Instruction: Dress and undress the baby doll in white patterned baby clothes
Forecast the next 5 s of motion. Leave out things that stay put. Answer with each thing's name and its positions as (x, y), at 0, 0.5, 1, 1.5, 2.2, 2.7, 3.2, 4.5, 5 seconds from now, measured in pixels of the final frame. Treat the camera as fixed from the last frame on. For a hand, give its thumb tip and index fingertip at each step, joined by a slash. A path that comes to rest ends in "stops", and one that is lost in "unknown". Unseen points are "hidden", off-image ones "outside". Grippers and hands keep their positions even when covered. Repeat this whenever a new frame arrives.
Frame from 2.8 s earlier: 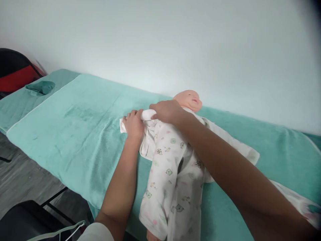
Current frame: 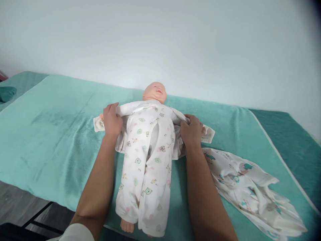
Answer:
baby doll: (150, 120) (149, 119) (146, 118) (140, 115) (139, 115) (141, 116) (145, 117) (141, 120) (142, 124)
white baby pants with green and pink print: (147, 164) (147, 164) (147, 164) (147, 164) (147, 164) (147, 164) (147, 164) (141, 169) (140, 175)
white baby shirt with faint print: (179, 142) (175, 142) (173, 139) (173, 137) (174, 139) (174, 138) (114, 126) stops
left hand: (116, 116)/(119, 103) (176, 119)/(174, 121) (171, 114)/(171, 116) (155, 105)/(161, 108) (155, 107)/(162, 110) (164, 114)/(167, 111) (144, 105)/(144, 102) (128, 128)/(128, 131) (133, 143)/(126, 140)
right hand: (183, 122)/(182, 116) (183, 120)/(181, 116) (189, 119)/(185, 115) (194, 118)/(193, 113) (194, 120)/(196, 113) (199, 113)/(201, 111) (163, 113)/(162, 109) (160, 123)/(168, 133) (164, 141)/(167, 140)

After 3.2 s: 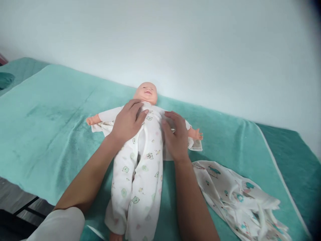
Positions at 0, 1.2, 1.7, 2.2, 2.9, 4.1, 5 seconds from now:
baby doll: (145, 124) (132, 134) (131, 143) (127, 156) (129, 154) (121, 166) (121, 189)
white baby pants with green and pink print: (137, 171) (135, 178) (134, 184) (131, 195) (131, 195) (129, 201) (128, 212)
left hand: (145, 111)/(146, 107) (126, 133)/(126, 134) (130, 149)/(123, 144) (131, 160)/(124, 148) (127, 148)/(124, 148) (126, 161)/(115, 164) (124, 177)/(110, 177)
right hand: (165, 122)/(164, 117) (161, 130)/(167, 142) (162, 150)/(166, 149) unknown

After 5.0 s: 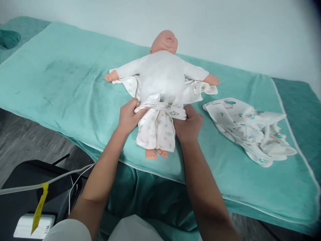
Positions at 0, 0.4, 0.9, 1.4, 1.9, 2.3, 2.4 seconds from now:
white baby pants with green and pink print: (158, 125) (157, 130) (157, 129) (159, 128) (161, 125) (163, 141) (162, 146)
left hand: (149, 107)/(136, 111) (151, 125)/(141, 114) (149, 139)/(140, 116) (159, 155)/(153, 123) (155, 138)/(154, 121) (148, 147)/(151, 131) (147, 154)/(152, 134)
right hand: (171, 112)/(181, 119) (165, 124)/(173, 121) (166, 130)/(173, 124) (157, 153)/(174, 123) (165, 139)/(177, 128) (171, 154)/(179, 147) (174, 159)/(180, 152)

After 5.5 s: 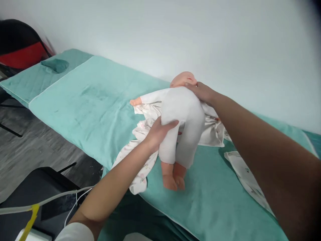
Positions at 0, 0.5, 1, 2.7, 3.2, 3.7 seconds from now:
baby doll: (182, 107) (127, 82) (128, 85) stops
white baby pants with green and pink print: (136, 157) (136, 157) (136, 157) (159, 174) (30, 194) (28, 236)
white baby shirt with faint print: (211, 131) (211, 131) (211, 131) (167, 162) (16, 217) (28, 239)
left hand: (181, 120)/(177, 116) (119, 93)/(123, 94) (120, 112)/(117, 103) (154, 187)/(149, 167) (37, 204)/(30, 196) (59, 224)/(50, 214)

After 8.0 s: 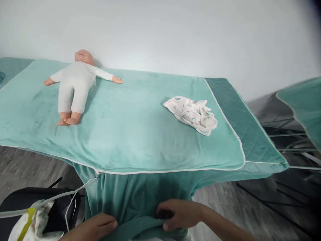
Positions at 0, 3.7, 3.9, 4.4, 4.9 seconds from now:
white baby shirt with teal print: (190, 112) (188, 109) (191, 106) (205, 83) (158, 85)
white baby pants with teal print: hidden hidden hidden (244, 124) (176, 126)
right hand: (165, 235)/(160, 222) (197, 124)/(195, 121) (207, 100)/(202, 102) outside/(215, 12) (164, 102)/(165, 85)

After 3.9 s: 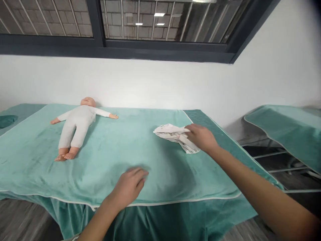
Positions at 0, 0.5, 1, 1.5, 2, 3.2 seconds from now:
white baby shirt with teal print: (176, 136) (174, 121) (145, 122) (137, 120) (105, 130) (129, 138)
white baby pants with teal print: hidden (194, 150) (155, 154) (160, 143) hidden (180, 152)
left hand: (145, 177)/(150, 175) (164, 128)/(152, 113) (136, 107)/(133, 114) (130, 104)/(130, 109) (91, 102)/(92, 104) (120, 125)/(124, 122)
right hand: (186, 131)/(184, 132) (169, 84)/(166, 89) (148, 135)/(147, 124) (137, 140)/(138, 131) unknown

